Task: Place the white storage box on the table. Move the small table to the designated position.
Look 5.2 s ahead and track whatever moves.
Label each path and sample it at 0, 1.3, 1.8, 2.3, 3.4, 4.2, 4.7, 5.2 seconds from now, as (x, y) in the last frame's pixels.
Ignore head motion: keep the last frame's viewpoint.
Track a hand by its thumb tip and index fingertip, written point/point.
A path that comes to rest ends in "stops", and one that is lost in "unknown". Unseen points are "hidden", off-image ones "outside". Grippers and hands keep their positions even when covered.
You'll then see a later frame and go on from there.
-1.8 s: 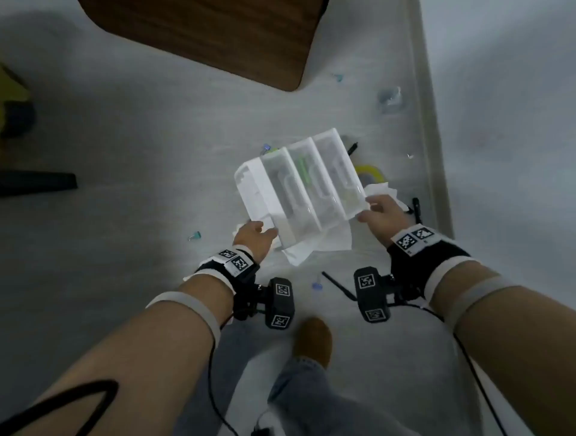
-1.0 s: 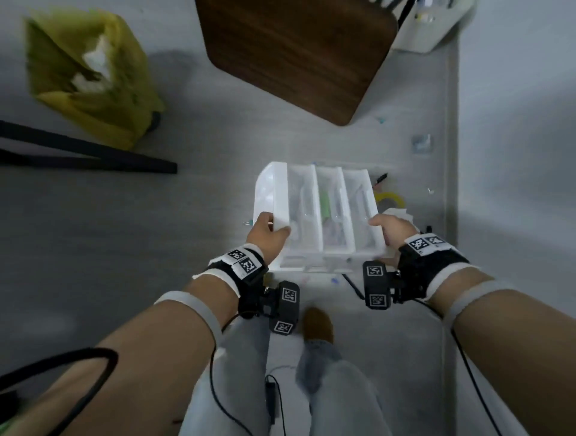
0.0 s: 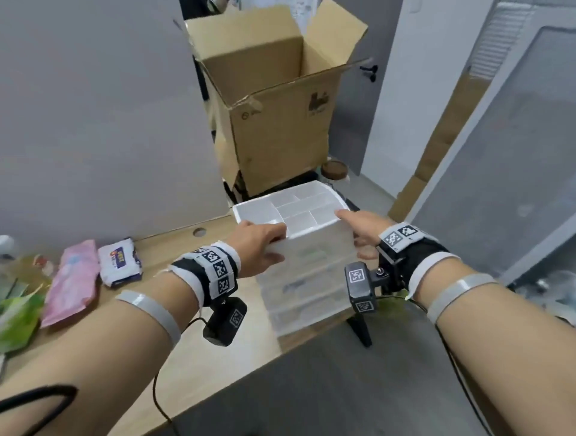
white plastic drawer storage box: (301, 256) (170, 189) (201, 229) hidden hidden hidden hidden hidden
small brown folding table: (520, 371) (520, 371) (520, 371) (520, 371) (520, 371) (520, 372) (517, 370) (518, 359)
left hand: (285, 253)/(279, 241) (190, 216)/(183, 208) (350, 296)/(344, 296) outside (512, 326)/(510, 323) (479, 320)/(472, 306) (468, 308)/(457, 296) (481, 302)/(462, 293)
right hand: (335, 210)/(341, 224) (238, 220)/(234, 222) (401, 326)/(398, 320) outside outside outside outside outside

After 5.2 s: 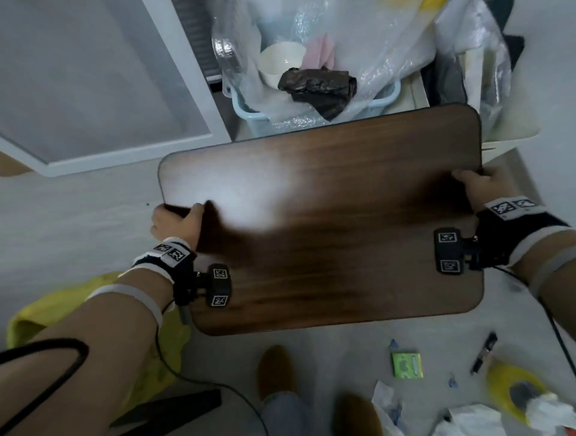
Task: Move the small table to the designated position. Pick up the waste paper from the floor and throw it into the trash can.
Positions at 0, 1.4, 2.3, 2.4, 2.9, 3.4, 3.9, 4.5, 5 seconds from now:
small brown folding table: (324, 220) (314, 168) (302, 165) stops
small crumpled white tissue: (387, 409) (387, 409) (387, 409) (387, 409) (387, 409) (387, 409) (389, 417) (470, 409) (498, 406)
large white tissue sheet: (472, 422) (472, 422) (472, 422) (472, 422) (472, 422) (472, 422) outside (496, 414) (511, 417)
left hand: (203, 200)/(178, 212) (224, 240)/(191, 232) outside outside outside outside (383, 420)/(380, 403) (478, 418)/(476, 416) (513, 424)/(497, 401)
right hand: (453, 171)/(455, 174) (403, 231)/(429, 243) outside outside outside outside outside/(472, 425) (513, 423)/(511, 403) outside/(556, 412)

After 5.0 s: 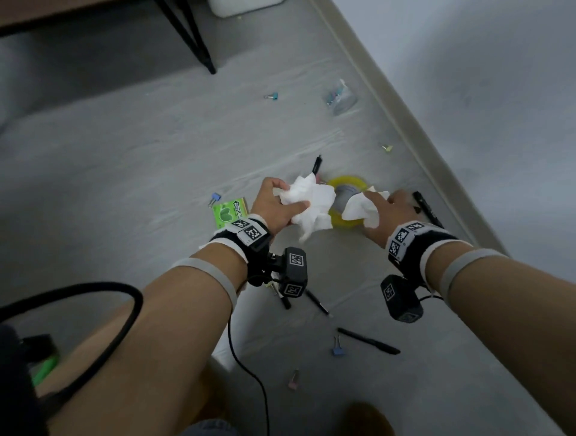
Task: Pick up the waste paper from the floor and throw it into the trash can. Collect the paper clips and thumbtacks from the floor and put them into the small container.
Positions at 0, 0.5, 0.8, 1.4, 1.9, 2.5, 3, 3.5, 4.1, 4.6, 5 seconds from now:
small crumpled white tissue: (297, 198) (286, 206) (192, 170) outside outside outside hidden hidden hidden hidden hidden
large white tissue sheet: (311, 203) (299, 212) (218, 182) outside outside outside hidden hidden hidden hidden hidden
crumpled white tissue: (362, 208) (329, 179) (219, 133) outside outside outside hidden hidden hidden hidden hidden
blue binder clip: (225, 267) (225, 267) (225, 267) (225, 267) (225, 267) (225, 267) (225, 267) (225, 267) (236, 274) (246, 280) (256, 295)
yellow binder clip: (269, 284) (269, 284) (269, 284) (269, 284) (269, 284) (269, 284) (269, 284) hidden hidden (244, 265) (258, 299)
left hand: (308, 205)/(292, 190) (292, 212)/(291, 203) (209, 178)/(195, 164) outside outside outside (162, 340)/(140, 323) (185, 309)/(184, 296) (223, 277)/(221, 273) (242, 275)/(242, 268) (260, 276)/(263, 285)
right hand: (363, 227)/(367, 195) (330, 184)/(331, 185) (218, 144)/(207, 142) outside outside (101, 184)/(88, 178) (260, 247)/(254, 247) (263, 289)/(251, 284) (275, 293)/(267, 274) (245, 267)/(247, 262) (269, 269)/(272, 273)

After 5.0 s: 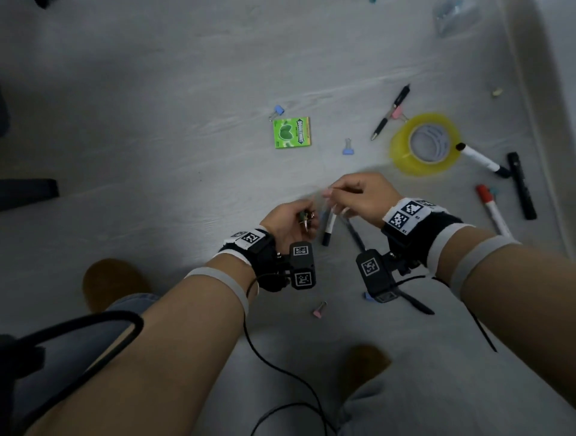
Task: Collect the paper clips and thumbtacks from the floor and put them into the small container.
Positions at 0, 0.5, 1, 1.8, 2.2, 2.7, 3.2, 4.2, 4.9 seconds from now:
yellow binder clip: (306, 223) hidden hidden (349, 239) (347, 114) hidden hidden hidden hidden
pink binder clip: (319, 311) (326, 311) (317, 281) (346, 181) (370, 99) hidden hidden hidden hidden
blue binder clip: (367, 296) (367, 296) (371, 283) (375, 214) (360, 104) hidden hidden (347, 41) (410, 9)
blue binder clip: (278, 111) (278, 111) (278, 111) (278, 111) (278, 111) (277, 110) (276, 110) (349, 35) hidden
blue binder clip: (348, 149) (348, 149) (348, 149) (348, 149) (348, 149) (348, 149) (348, 149) (365, 9) hidden
left hand: (312, 201)/(315, 209) (333, 320)/(325, 289) (321, 292)/(317, 273) (357, 222)/(357, 221) (363, 76)/(372, 100) (299, 66)/(287, 83) (280, 110)/(268, 100) (358, 21)/(360, 28) outside
right hand: (327, 193)/(328, 199) (365, 302)/(377, 288) (375, 286)/(373, 264) (379, 217)/(379, 217) (380, 91)/(380, 90) (374, 119)/(380, 118) (342, 155)/(358, 146) (366, 24)/(375, 20) (511, 29)/(519, 24)

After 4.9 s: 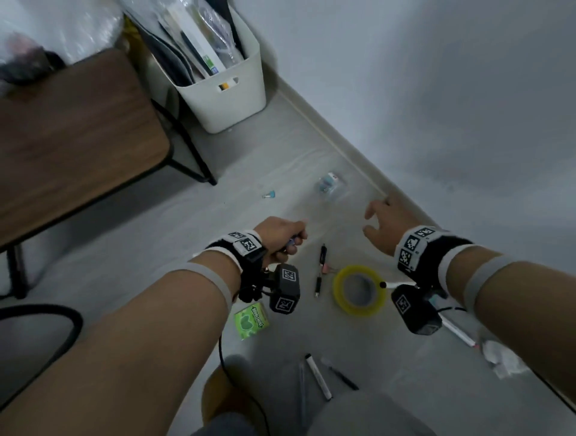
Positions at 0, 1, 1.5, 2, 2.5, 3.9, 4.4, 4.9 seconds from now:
yellow binder clip: hidden hidden hidden hidden hidden (358, 262) (383, 276) (376, 276)
pink binder clip: (327, 269) (327, 269) (327, 269) (327, 269) (327, 267) (370, 251) (396, 269) (390, 271)
teal binder clip: (431, 301) (431, 301) (431, 301) (431, 301) (431, 301) (431, 301) (431, 301) (390, 272)
left hand: (306, 221)/(303, 236) (266, 205)/(270, 193) (260, 207)/(260, 207) (253, 219)/(250, 221) (269, 226)/(266, 225) (378, 245)/(378, 254) (410, 261)/(408, 270) (398, 262)/(399, 270)
right hand: (363, 226)/(367, 217) (374, 251)/(384, 219) (380, 246)/(373, 230) (353, 244)/(357, 239) (332, 274)/(332, 268) (448, 291)/(438, 291) (437, 307)/(446, 301) (426, 296)/(437, 299)

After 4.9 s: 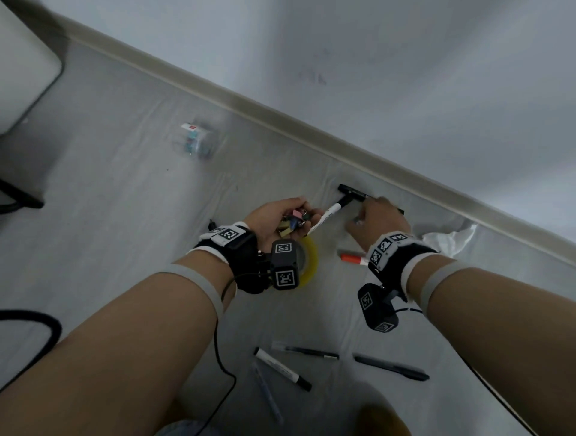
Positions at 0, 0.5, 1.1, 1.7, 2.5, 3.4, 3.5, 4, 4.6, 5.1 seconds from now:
small clear plastic container: (197, 140) (197, 140) (197, 140) (197, 140) (185, 141) (130, 181) (133, 184) (204, 197) (245, 193) (253, 186)
clear round container lid: hidden hidden hidden hidden hidden (115, 168) (118, 172) (190, 189) (268, 191) (273, 187)
yellow binder clip: (285, 228) (253, 213) (196, 227) (148, 223) (126, 263) (134, 240) (141, 241) (193, 249) (228, 239) (203, 224)
pink binder clip: (298, 215) (261, 189) (205, 206) (152, 203) hidden hidden hidden hidden hidden hidden
teal binder clip: (306, 212) (254, 201) (203, 213) (162, 209) (165, 233) hidden hidden hidden hidden (207, 195)
left hand: (304, 199)/(306, 209) (263, 181)/(279, 184) (204, 194)/(218, 191) (150, 189)/(153, 192) (125, 219)/(136, 222) (82, 186)/(135, 201) (84, 187)/(144, 202) (176, 182)/(212, 204) (215, 168)/(254, 202) (192, 172)/(196, 193)
right hand: (350, 221)/(362, 218) (256, 195)/(268, 175) (228, 200)/(226, 199) (169, 167)/(170, 157) (173, 156)/(187, 115) (112, 164)/(111, 155) (97, 169)/(106, 153) (171, 217)/(187, 176) (235, 229)/(246, 178) (240, 214)/(260, 179)

